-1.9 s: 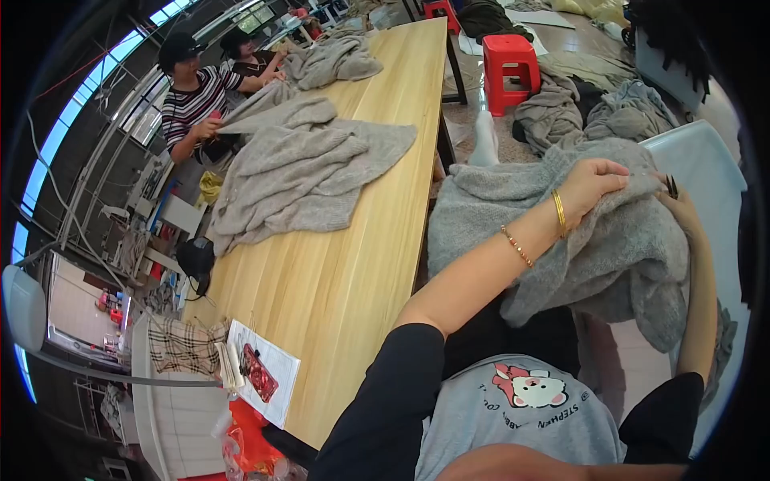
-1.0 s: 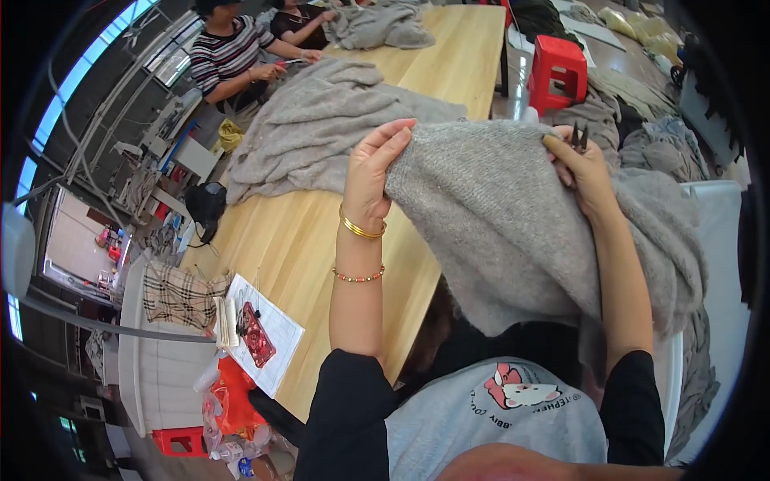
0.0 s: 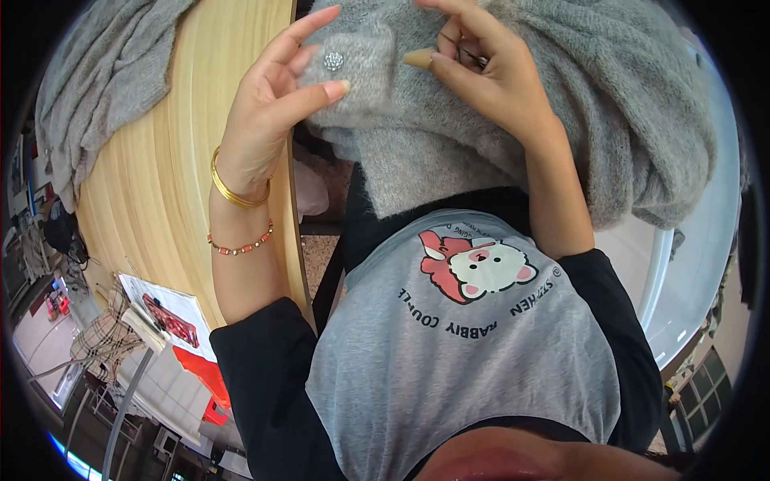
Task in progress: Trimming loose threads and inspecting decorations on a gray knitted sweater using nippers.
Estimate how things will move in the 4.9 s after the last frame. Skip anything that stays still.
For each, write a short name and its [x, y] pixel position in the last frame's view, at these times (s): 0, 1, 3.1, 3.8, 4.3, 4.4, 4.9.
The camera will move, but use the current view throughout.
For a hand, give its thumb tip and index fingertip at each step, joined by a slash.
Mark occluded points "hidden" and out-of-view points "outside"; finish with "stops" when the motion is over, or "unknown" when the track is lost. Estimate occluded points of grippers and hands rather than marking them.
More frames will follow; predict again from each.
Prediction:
black thread nippers: [473, 54] [474, 70] [438, 60] [438, 73] [435, 73] stops
gray knitted sweater with jeweled buttons: [427, 108] [449, 118] [445, 118] [441, 124] stops
left hand: [333, 73]/[337, 21] [360, 69]/[362, 16] [268, 30]/[282, 27] [358, 43]/[345, 42] [322, 37]/[324, 32] [320, 34]/[323, 30] [316, 61]/[303, 69]
right hand: [430, 60]/outside [439, 79]/[420, 33] [422, 79]/[414, 44] [420, 88]/[413, 55] stops

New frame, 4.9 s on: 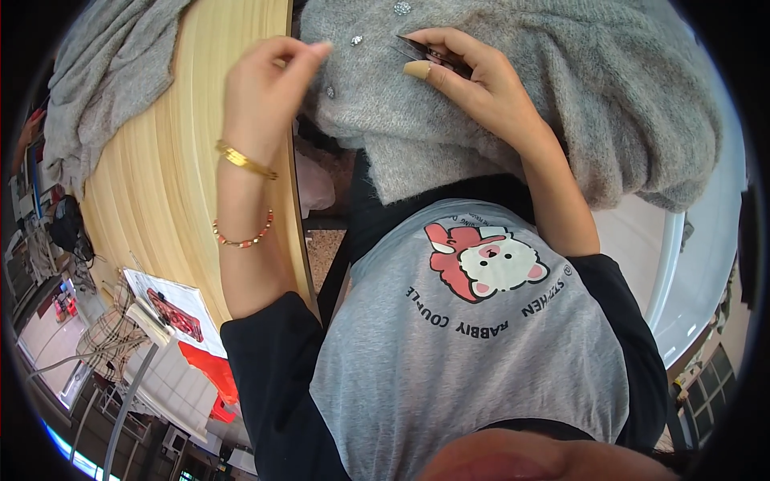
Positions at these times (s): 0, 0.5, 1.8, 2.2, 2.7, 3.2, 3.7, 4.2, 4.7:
black thread nippers: [433, 54] [438, 55] [439, 63] [442, 64] [445, 64] [452, 77] [467, 66] [460, 11] [441, 16]
gray knitted sweater with jeweled buttons: [439, 108] [445, 110] [446, 118] [446, 118] [446, 118] [481, 111] [494, 110] [487, 89] [487, 96]
left hand: [317, 49]/[305, 58] [368, 55]/[354, 52] [346, 62]/[316, 61] [327, 63]/[318, 63] [305, 51]/[300, 49] [414, 15]/[389, 1] [405, 0]/[392, 2] outside outside
right hand: [420, 72]/[411, 42] [426, 71]/[415, 41] [425, 74]/[416, 45] [427, 75]/[417, 45] [429, 77]/[422, 47] [435, 90]/[430, 58] [444, 86]/[437, 52] [448, 25]/outside [436, 29]/[428, 1]

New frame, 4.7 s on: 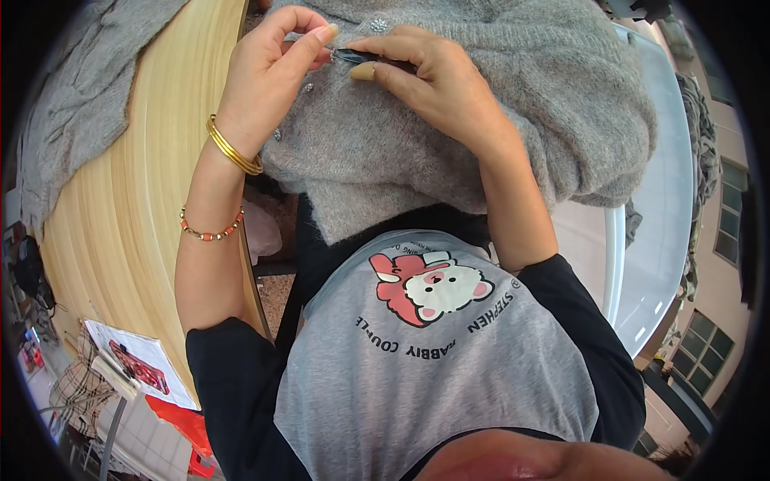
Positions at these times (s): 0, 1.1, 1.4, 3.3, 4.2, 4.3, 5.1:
black thread nippers: [371, 59] [428, 93] [433, 92] [394, 193] [521, 160] [540, 157] [567, 93]
gray knitted sweater with jeweled buttons: [415, 132] [431, 142] [441, 136] [93, 57] stops
gray knitted sweater with jeweled buttons: hidden hidden hidden [456, 82] [456, 82] [491, 68] [476, 75]
left hand: [317, 34]/[322, 34] [375, 44]/[378, 13] [366, 32]/[380, 15] [116, 35]/[121, 16] [520, 88]/[524, 57] [502, 69]/[507, 46] [455, 42]/[469, 31]
right hand: [366, 72]/[359, 45] [423, 107]/[410, 73] [425, 102]/[414, 71] [389, 227]/[357, 200] [527, 187]/[497, 124] [540, 187]/[520, 121] [530, 100]/[545, 63]

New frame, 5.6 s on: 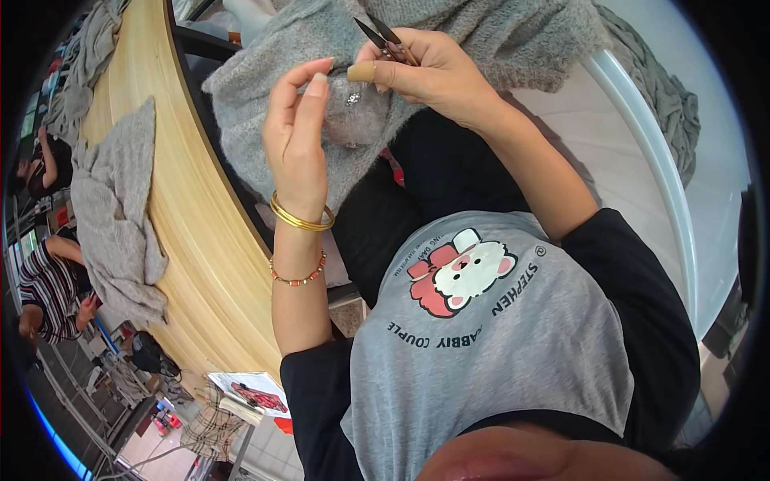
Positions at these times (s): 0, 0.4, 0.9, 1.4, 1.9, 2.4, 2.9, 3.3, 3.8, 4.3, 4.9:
black thread nippers: [387, 42] [377, 41] [371, 42] [375, 48] [358, 56] [353, 83] [340, 93] [345, 98] [347, 88] [376, 81] [364, 47]
gray knitted sweater with jeweled buttons: [355, 84] [351, 92] [348, 98] [344, 105] [348, 104] [345, 109] [346, 115] [345, 119] [341, 116] [346, 122] [367, 92]
left hand: [323, 83]/[326, 65] [343, 84]/[335, 65] [306, 89]/[321, 81] [318, 101]/[316, 89] [302, 100]/[305, 97] [297, 98]/[304, 96] [312, 97]/[314, 96] [320, 93]/[319, 95] [293, 96]/[293, 89] [356, 143]/[343, 123] [340, 108]/[337, 94]
right hand: [366, 71]/[358, 68] [357, 69]/[350, 73] [351, 61]/[359, 82] [350, 56]/[361, 78] [341, 67]/[340, 76] [349, 89]/[334, 67] [362, 98]/[349, 77] [370, 100]/[367, 88] [367, 95]/[363, 87] [366, 89]/[345, 49] [347, 61]/[346, 51]

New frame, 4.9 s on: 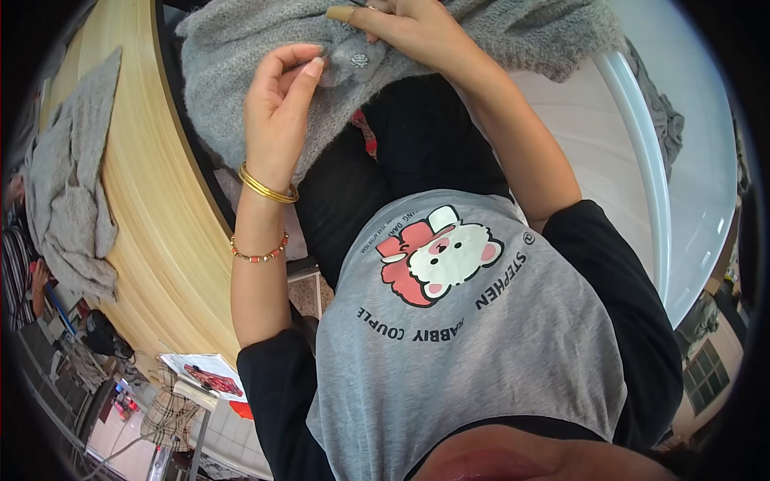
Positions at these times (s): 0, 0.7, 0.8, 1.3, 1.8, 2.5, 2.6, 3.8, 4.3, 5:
black thread nippers: [361, 4] outside outside hidden outside outside outside hidden [564, 88] [586, 74]
gray knitted sweater with jeweled buttons: [355, 51] [363, 37] [362, 26] [340, 27] [349, 29] [347, 31] [346, 31] outside hidden [74, 219]
gray knitted sweater with jeweled buttons: hidden hidden hidden hidden hidden hidden hidden hidden [404, 28] [375, 54]
left hand: [321, 64]/[320, 49] [364, 69]/[336, 31] [361, 70]/[332, 29] [290, 66]/[279, 45] [222, 83]/[239, 54] [216, 88]/[235, 59] [218, 89]/[236, 61] unknown
right hand: [340, 14]/[339, 6] outside outside unknown

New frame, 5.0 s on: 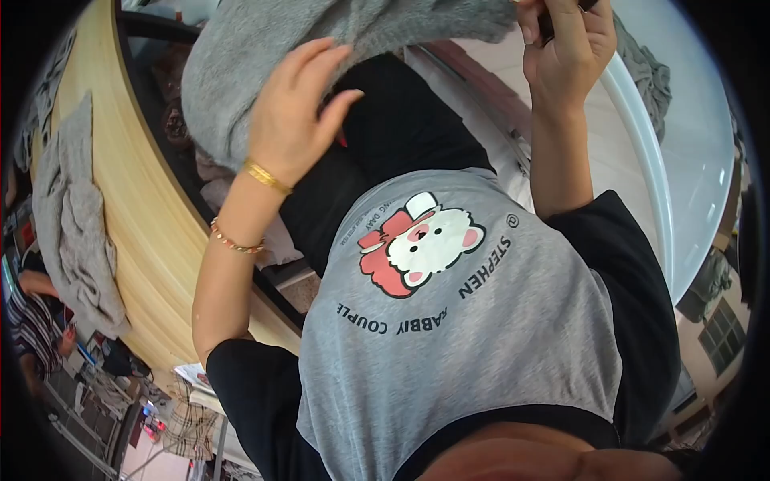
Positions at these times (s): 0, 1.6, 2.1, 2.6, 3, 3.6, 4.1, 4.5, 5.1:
black thread nippers: [549, 20] hidden outside outside [421, 4] [354, 85] outside [352, 15] [348, 22]
gray knitted sweater with jeweled buttons: [331, 36] [306, 26] outside [272, 42] [331, 93] [331, 76] [321, 68] [333, 76] [336, 73]
left hand: [337, 86]/[339, 45] [375, 126]/[362, 95] [253, 155]/[246, 143] [101, 146]/[121, 64] [314, 165]/[298, 145] [294, 154]/[300, 138] [200, 102]/[218, 88] [220, 76]/[236, 67] [230, 45]/[246, 33]

